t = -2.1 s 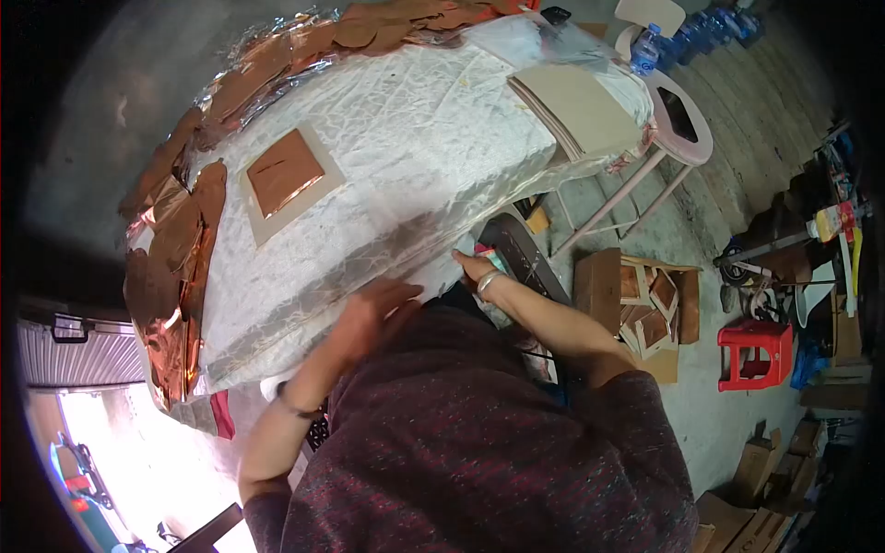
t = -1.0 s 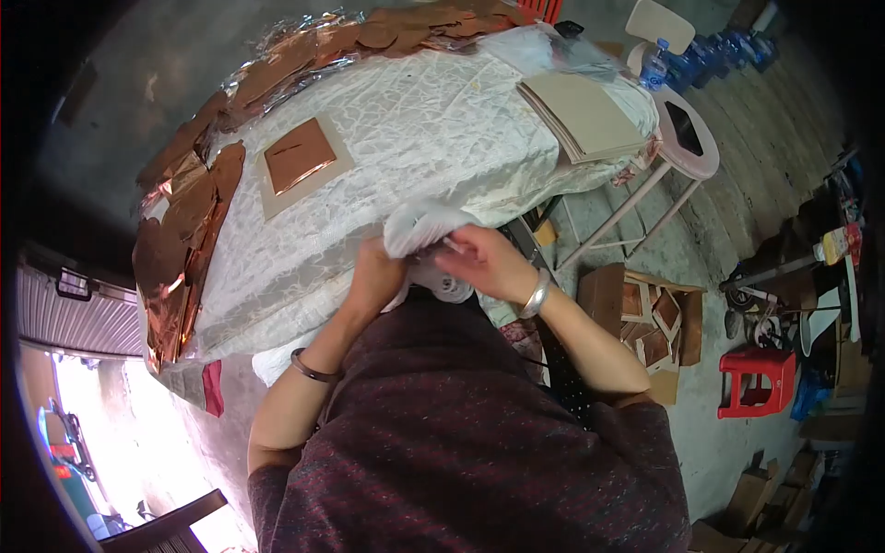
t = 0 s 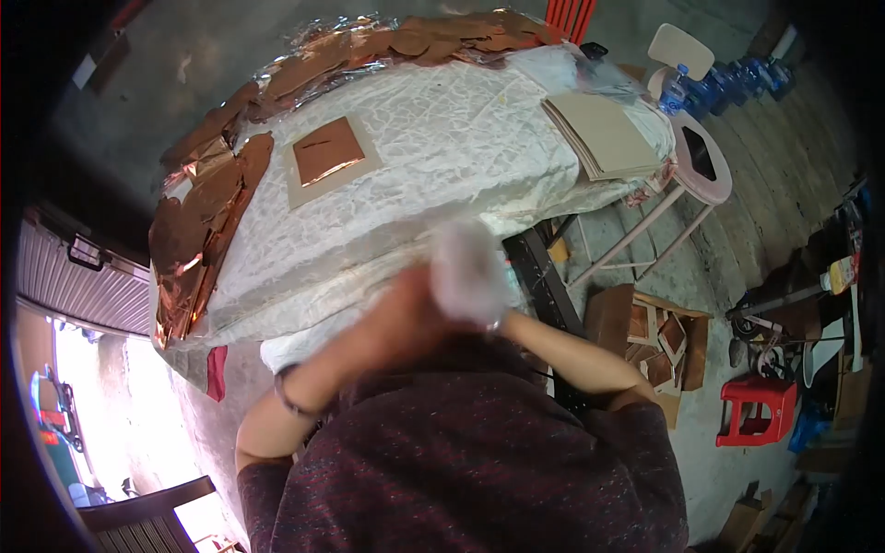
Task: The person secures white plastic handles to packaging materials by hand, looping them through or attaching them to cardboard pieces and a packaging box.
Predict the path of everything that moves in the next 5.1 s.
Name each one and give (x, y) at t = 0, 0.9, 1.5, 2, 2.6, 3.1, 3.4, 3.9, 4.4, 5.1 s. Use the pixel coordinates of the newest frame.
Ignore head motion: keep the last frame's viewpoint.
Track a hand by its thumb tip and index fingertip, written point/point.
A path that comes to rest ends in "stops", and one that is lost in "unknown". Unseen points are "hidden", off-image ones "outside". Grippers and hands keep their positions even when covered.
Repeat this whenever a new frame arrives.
large white string skein: (459, 274) (467, 308) (467, 307) (474, 300) (476, 298) (477, 296) (477, 295) (494, 291) (441, 292) (441, 292)
white string strand: hidden hidden hidden (580, 246) (552, 253) (562, 248) (559, 247) (601, 230) (752, 230) (744, 156)
left hand: (468, 314)/(474, 286) (427, 327)/(433, 314) (438, 325)/(445, 317) (466, 303)/(471, 281) (478, 326)/(482, 313) (480, 326)/(483, 311) (482, 325)/(485, 310) (498, 309)/(511, 269) (682, 288)/(688, 216) (760, 137)/(741, 117)
right hand: (438, 289)/(430, 259) (582, 273)/(568, 261) (557, 248)/(553, 247) (603, 237)/(599, 241) (567, 243)/(567, 256) (583, 233)/(581, 241) (575, 239)/(574, 246) (693, 219)/(678, 213) (855, 250)/(847, 210) (768, 137)/(726, 134)

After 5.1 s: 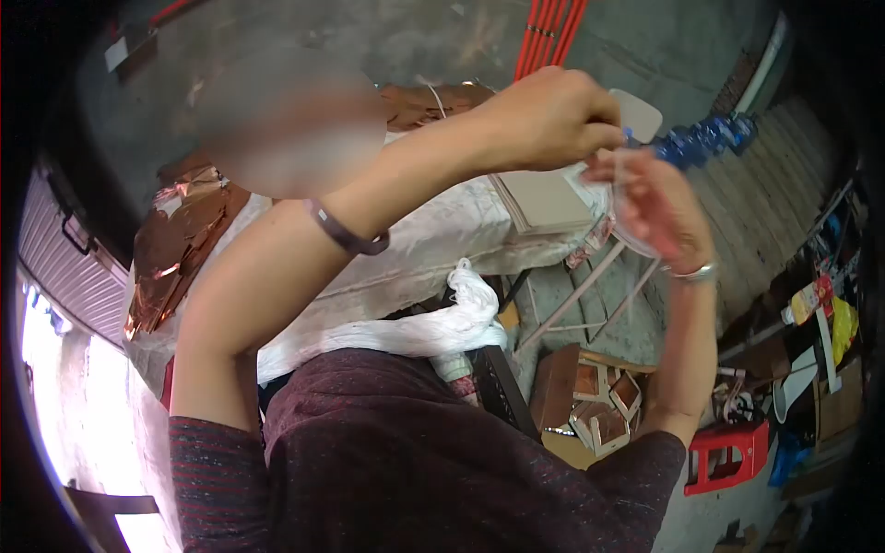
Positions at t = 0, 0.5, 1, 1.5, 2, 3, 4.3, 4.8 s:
white string strand: (617, 173) (435, 113) (350, 157) (415, 225) (409, 268) (400, 252) (405, 261) (382, 281)
left hand: (621, 149)/(610, 140) (376, 79)/(437, 125) (218, 129)/(220, 149) (358, 210)/(395, 257) (374, 274)/(378, 284) (377, 264)/(375, 255) (384, 269)/(379, 271) (374, 248)/(385, 273)
right hand: (640, 150)/(603, 160) (427, 82)/(421, 67) (496, 214)/(489, 217) (410, 208)/(408, 212) (390, 274)/(377, 275) (396, 271)/(389, 252) (406, 271)/(405, 260) (395, 284)/(384, 273)

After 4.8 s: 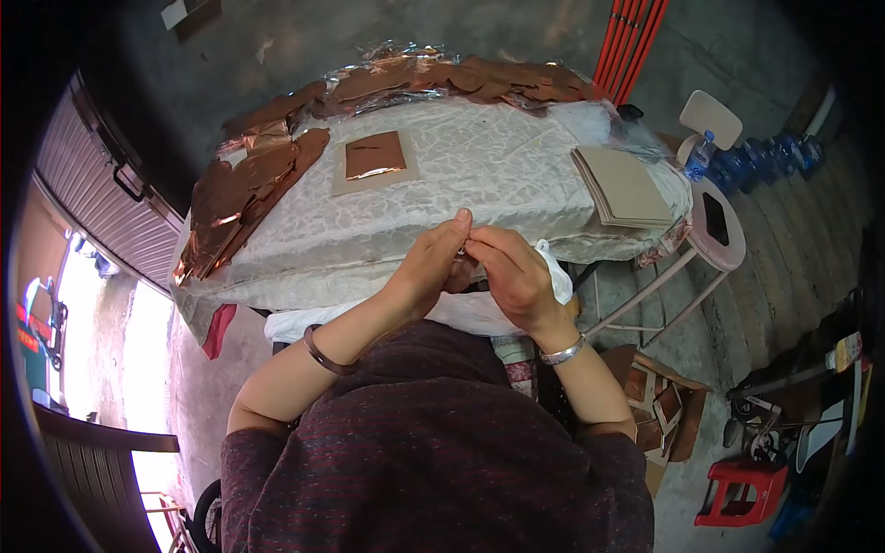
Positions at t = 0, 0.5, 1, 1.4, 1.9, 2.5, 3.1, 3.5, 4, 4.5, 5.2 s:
large white string skein: (456, 310) (456, 310) (456, 310) (456, 310) (456, 310) (456, 310) (456, 310) (478, 311) (459, 311) stops
white string strand: (463, 252) (481, 235) (494, 208) (477, 296) (530, 199) (531, 153) stops
white string strand: hidden hidden hidden hidden hidden hidden (540, 262) (601, 266) (688, 264) (696, 258) (676, 141)
left hand: (464, 215)/(472, 243) (474, 233)/(471, 232) (471, 226)/(470, 207) (455, 252)/(462, 254) (453, 268)/(459, 271) (468, 295)/(471, 290) (479, 298)/(480, 295) (510, 279)/(514, 261) (609, 303)/(632, 268) (592, 166)/(591, 168) (680, 122)/(674, 118)
right hand: (483, 256)/(474, 243) (492, 225)/(490, 231) (507, 168)/(504, 173) (479, 294)/(487, 294) (539, 183)/(534, 184) (540, 262)/(542, 266) (540, 271)/(547, 272) (646, 247)/(642, 245) (772, 250)/(771, 224) (796, 371)/(794, 365) (708, 133)/(686, 156)

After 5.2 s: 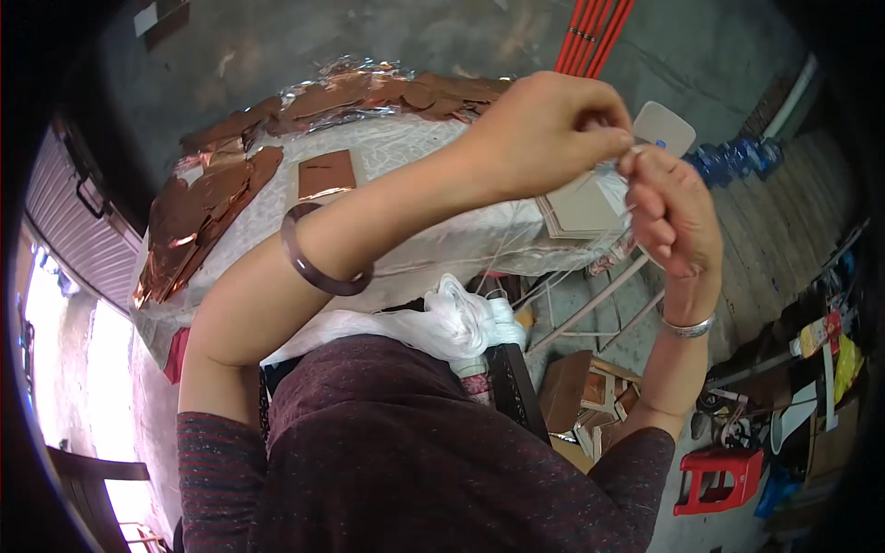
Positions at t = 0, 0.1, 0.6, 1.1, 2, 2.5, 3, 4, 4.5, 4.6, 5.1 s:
white string strand: (619, 160) (616, 128) (426, 191) (467, 240) (470, 232) (447, 257) (443, 258) (445, 245) (433, 239) (439, 233) (446, 247)
left hand: (624, 141)/(618, 138) (555, 142)/(549, 147) (349, 150)/(438, 170) (433, 275)/(435, 283) (457, 276)/(455, 273) (435, 253)/(433, 253) (437, 249)/(446, 231) (432, 236)/(428, 246) (437, 227)/(436, 230) (447, 235)/(443, 234) (452, 225)/(459, 242)
right hand: (653, 151)/(630, 174) (664, 118)/(634, 134) (415, 195)/(400, 194) (455, 233)/(440, 235) (463, 237)/(450, 242) (444, 267)/(432, 262) (439, 273)/(428, 262) (442, 258)/(446, 241) (467, 237)/(467, 225) (465, 236)/(456, 237) (464, 245)/(461, 246)

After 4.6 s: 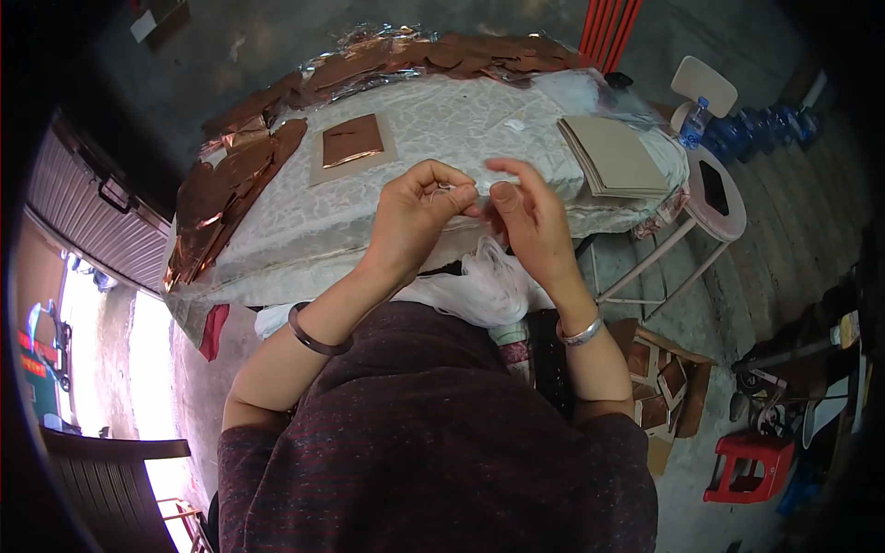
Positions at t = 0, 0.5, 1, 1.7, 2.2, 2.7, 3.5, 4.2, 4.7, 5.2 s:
large white string skein: (440, 293) (440, 293) (440, 293) (450, 286) (456, 292) (447, 292) (510, 312) (426, 298) stops
white string strand: (470, 191) (478, 206) (475, 160) (487, 98) stops
white string strand: hidden hidden hidden hidden hidden (519, 260) (650, 251) (726, 309) (740, 287) (780, 180)
left hand: (473, 189)/(469, 189) (480, 179)/(489, 198) (485, 147)/(484, 147) (490, 210)/(494, 199) (484, 344)/(486, 330) (482, 343)/(487, 328) (549, 287)/(562, 256) (609, 341)/(632, 300) (657, 214)/(652, 220) (773, 177)/(766, 156)
right hand: (494, 190)/(485, 192) (495, 201)/(492, 202) (539, 226)/(543, 225) (538, 267)/(534, 237) (605, 310)/(606, 301) (530, 256)/(529, 252) (760, 242)/(754, 230) (838, 335)/(841, 320) (826, 405)/(834, 399) (833, 231)/(805, 193)

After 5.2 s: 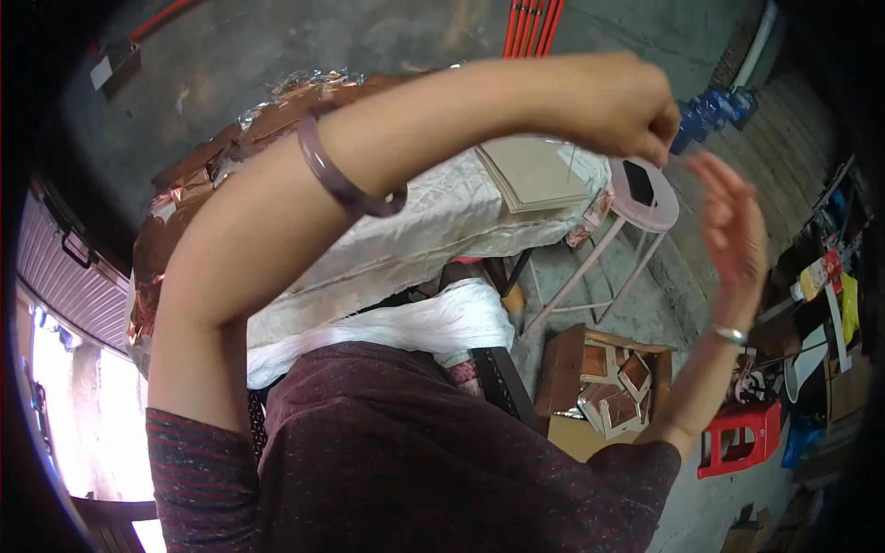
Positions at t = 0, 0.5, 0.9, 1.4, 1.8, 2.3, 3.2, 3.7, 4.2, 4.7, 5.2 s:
white string strand: (678, 156) (445, 122) (417, 131) (479, 116) (516, 113) (375, 177) (394, 191) (444, 198) (429, 161) (450, 169) (423, 201)
left hand: (659, 155)/(653, 137) (427, 124)/(417, 129) (418, 144)/(415, 131) (392, 168)/(398, 181) (364, 249)/(372, 238) (350, 112)/(413, 153) (372, 173)/(380, 192) (410, 220)/(415, 231) (358, 265)/(376, 258) (402, 258)/(408, 282) (357, 179)/(385, 155)
right hand: (748, 189)/(715, 162) (477, 112)/(468, 135) (416, 128)/(407, 148) (551, 21)/(526, 19) outside (435, 88)/(406, 95) (419, 186)/(405, 187) (480, 110)/(454, 92) (454, 78)/(434, 39) (525, 56)/(513, 15) (425, 125)/(396, 110)

